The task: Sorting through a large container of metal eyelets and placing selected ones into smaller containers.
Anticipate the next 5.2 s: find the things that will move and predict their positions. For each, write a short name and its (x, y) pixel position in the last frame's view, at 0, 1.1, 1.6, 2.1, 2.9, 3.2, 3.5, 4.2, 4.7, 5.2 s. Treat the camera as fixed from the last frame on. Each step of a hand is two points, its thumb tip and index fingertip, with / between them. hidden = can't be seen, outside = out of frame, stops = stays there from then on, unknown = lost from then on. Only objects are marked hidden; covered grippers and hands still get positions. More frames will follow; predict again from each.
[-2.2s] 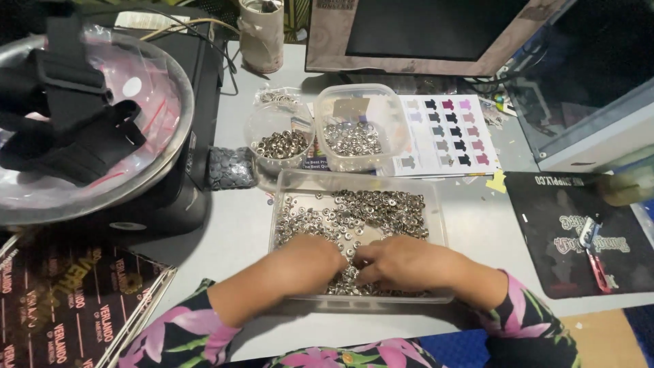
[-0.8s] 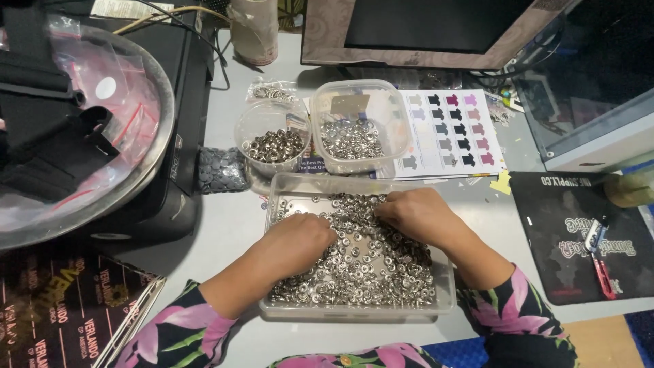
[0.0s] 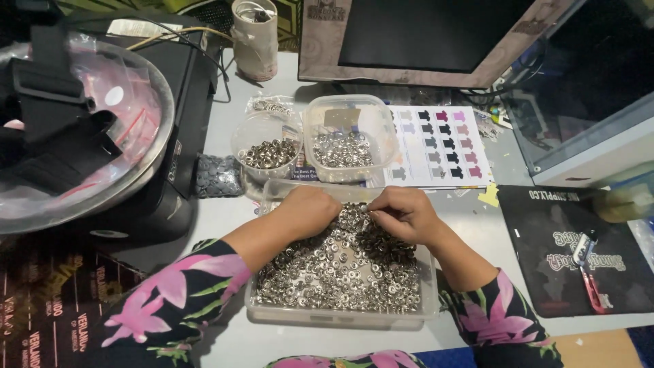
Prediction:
left hand: (328, 212)/(327, 214) (279, 155)/(275, 154) (301, 180)/(304, 174) (318, 228)/(320, 222) (312, 230)/(317, 220) (313, 231)/(318, 219) (313, 232)/(317, 219) (310, 230)/(318, 219) (312, 241)/(317, 229) (308, 233)/(320, 230)
right hand: (370, 210)/(364, 210) (383, 223)/(380, 212) (379, 228)/(368, 223) (393, 216)/(379, 212) (388, 225)/(386, 223) (391, 228)/(388, 226) (384, 225)/(379, 225) (405, 240)/(399, 245) (382, 259)/(355, 251) (402, 234)/(389, 229)

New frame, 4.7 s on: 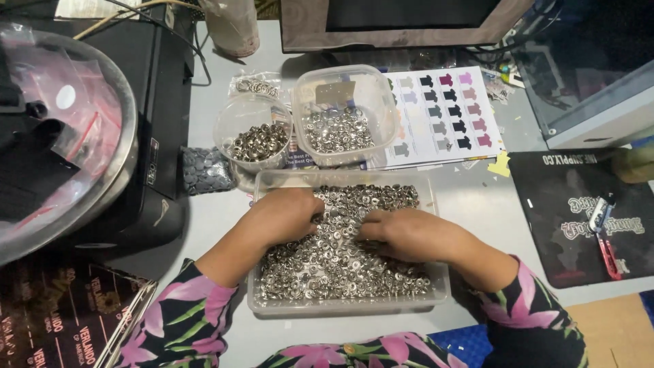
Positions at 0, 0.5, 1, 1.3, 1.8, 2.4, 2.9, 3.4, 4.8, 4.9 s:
left hand: (311, 232)/(316, 218) (306, 224)/(319, 218) (309, 221)/(319, 217) (312, 224)/(318, 215) (313, 227)/(320, 219) (315, 230)/(326, 230) (322, 243)/(325, 240) (328, 222)/(333, 226) (301, 250)/(316, 242) (299, 258)/(318, 253)
right hand: (386, 245)/(357, 238) (406, 218)/(392, 213) (410, 192)/(395, 190) (406, 202)/(390, 203) (394, 199)/(376, 190) (384, 234)/(379, 243) (385, 221)/(367, 229) (382, 210)/(372, 211) (386, 266)/(357, 262) (385, 260)/(373, 265)

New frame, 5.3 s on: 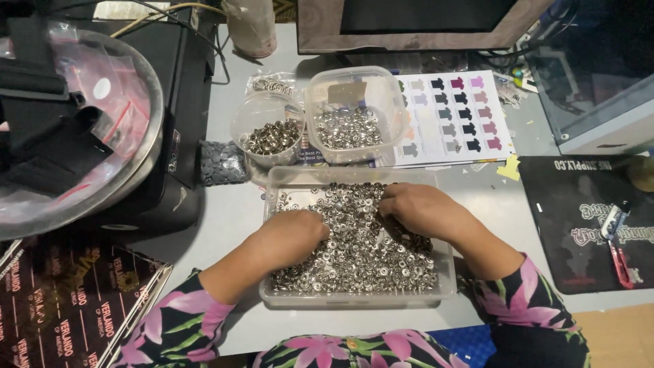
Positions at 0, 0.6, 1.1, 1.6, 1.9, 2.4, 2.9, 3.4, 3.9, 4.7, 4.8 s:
left hand: (307, 235)/(314, 243) (322, 214)/(327, 214) (316, 217)/(320, 220) (314, 218)/(320, 220) (325, 225)/(325, 227) (313, 254)/(323, 242) (312, 240)/(318, 237) (324, 253)/(333, 248) (316, 259)/(315, 256) (304, 241)/(303, 246) (305, 234)/(305, 242)
right hand: (394, 214)/(386, 220) (392, 206)/(382, 202) (396, 221)/(389, 219) (380, 224)/(373, 219) (376, 206)/(374, 201) (391, 213)/(391, 214) (391, 228)/(372, 225) (388, 245)/(381, 247) (375, 269)/(357, 272) (408, 204)/(399, 206) (411, 201)/(399, 207)

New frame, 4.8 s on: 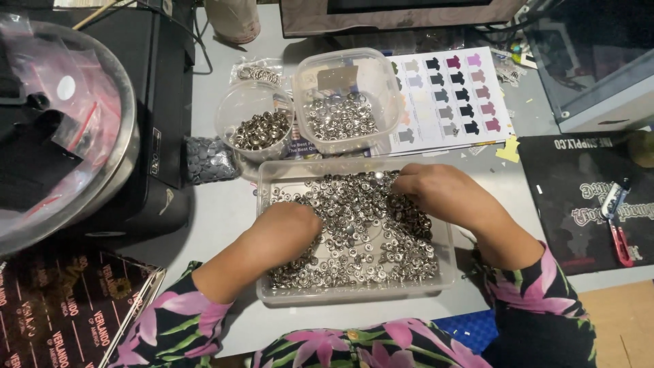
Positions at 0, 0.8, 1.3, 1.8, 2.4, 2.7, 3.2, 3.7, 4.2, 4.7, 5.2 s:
left hand: (301, 229)/(302, 237) (294, 199)/(303, 203) (302, 208)/(310, 211) (293, 204)/(284, 204) (293, 221)/(293, 225) (277, 203)/(296, 198) (273, 200)/(277, 202) (273, 194)/(272, 200) (293, 211)/(291, 218) (303, 208)/(301, 215) (326, 121)/(333, 128)
right hand: (409, 190)/(397, 197) (396, 205)/(383, 203) (387, 207)/(373, 195) (393, 244)/(383, 254) (391, 246)/(376, 252) (381, 239)/(364, 236) (321, 273)/(285, 288) (383, 236)/(372, 237) (387, 227)/(379, 229) (384, 225)/(377, 226) (381, 224)/(375, 226)

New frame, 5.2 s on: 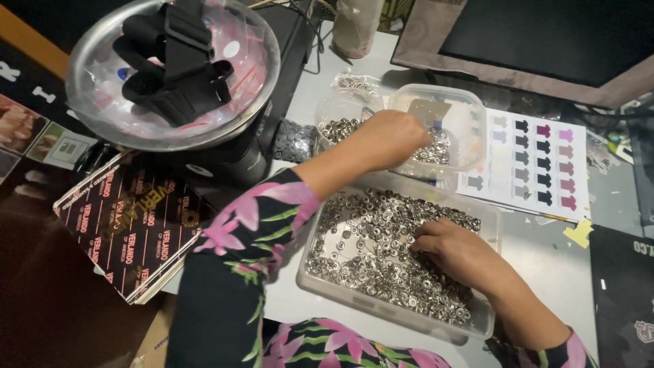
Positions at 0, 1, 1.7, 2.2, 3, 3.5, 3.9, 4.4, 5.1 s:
pile of silver metal eyelets: (393, 254) (400, 250) (399, 253) (401, 248) (398, 239) stops
left hand: (409, 142)/(412, 151) (364, 266)/(394, 277) (374, 206)/(374, 214) (365, 209)/(375, 219) (362, 263)/(380, 279) (360, 258)/(354, 263) (383, 255)/(391, 256) (395, 249)/(383, 257) (440, 150)/(427, 158)
right hand: (425, 253)/(418, 253) (426, 251)/(416, 252) (431, 246)/(422, 243) (437, 236)/(423, 236) (421, 301)/(401, 295) (429, 245)/(416, 248) (422, 282)/(418, 285) stops

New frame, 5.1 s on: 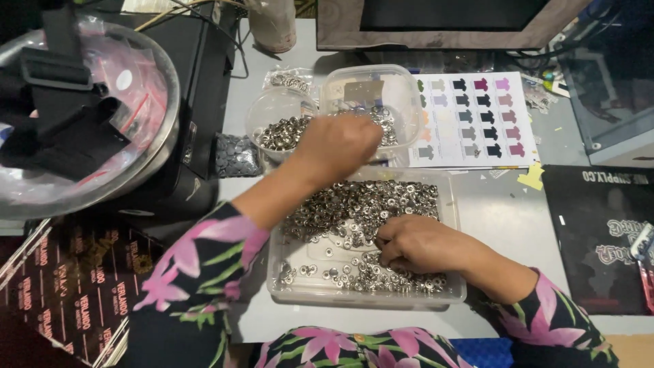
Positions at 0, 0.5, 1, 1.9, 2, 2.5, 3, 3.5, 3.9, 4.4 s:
pile of silver metal eyelets: (363, 227) (365, 230) (364, 227) (368, 219) (368, 214) (364, 218) (372, 222) stops
left hand: (374, 132)/(365, 142) (310, 215)/(317, 216) (317, 263)/(331, 265) (329, 245)/(336, 243) (320, 260)/(330, 251) (334, 262)/(339, 263) (334, 252)/(338, 253) (366, 245)/(366, 246) (375, 263)/(371, 259) (377, 264)/(371, 261)
right hand: (393, 266)/(389, 264) (392, 267)/(390, 265) (389, 266)/(389, 266) (404, 259)/(396, 258) (404, 273)/(392, 273) (384, 274)/(390, 278) (430, 180)/(418, 173) (393, 132)/(387, 131) (395, 133)/(384, 135) (403, 129)/(393, 128)

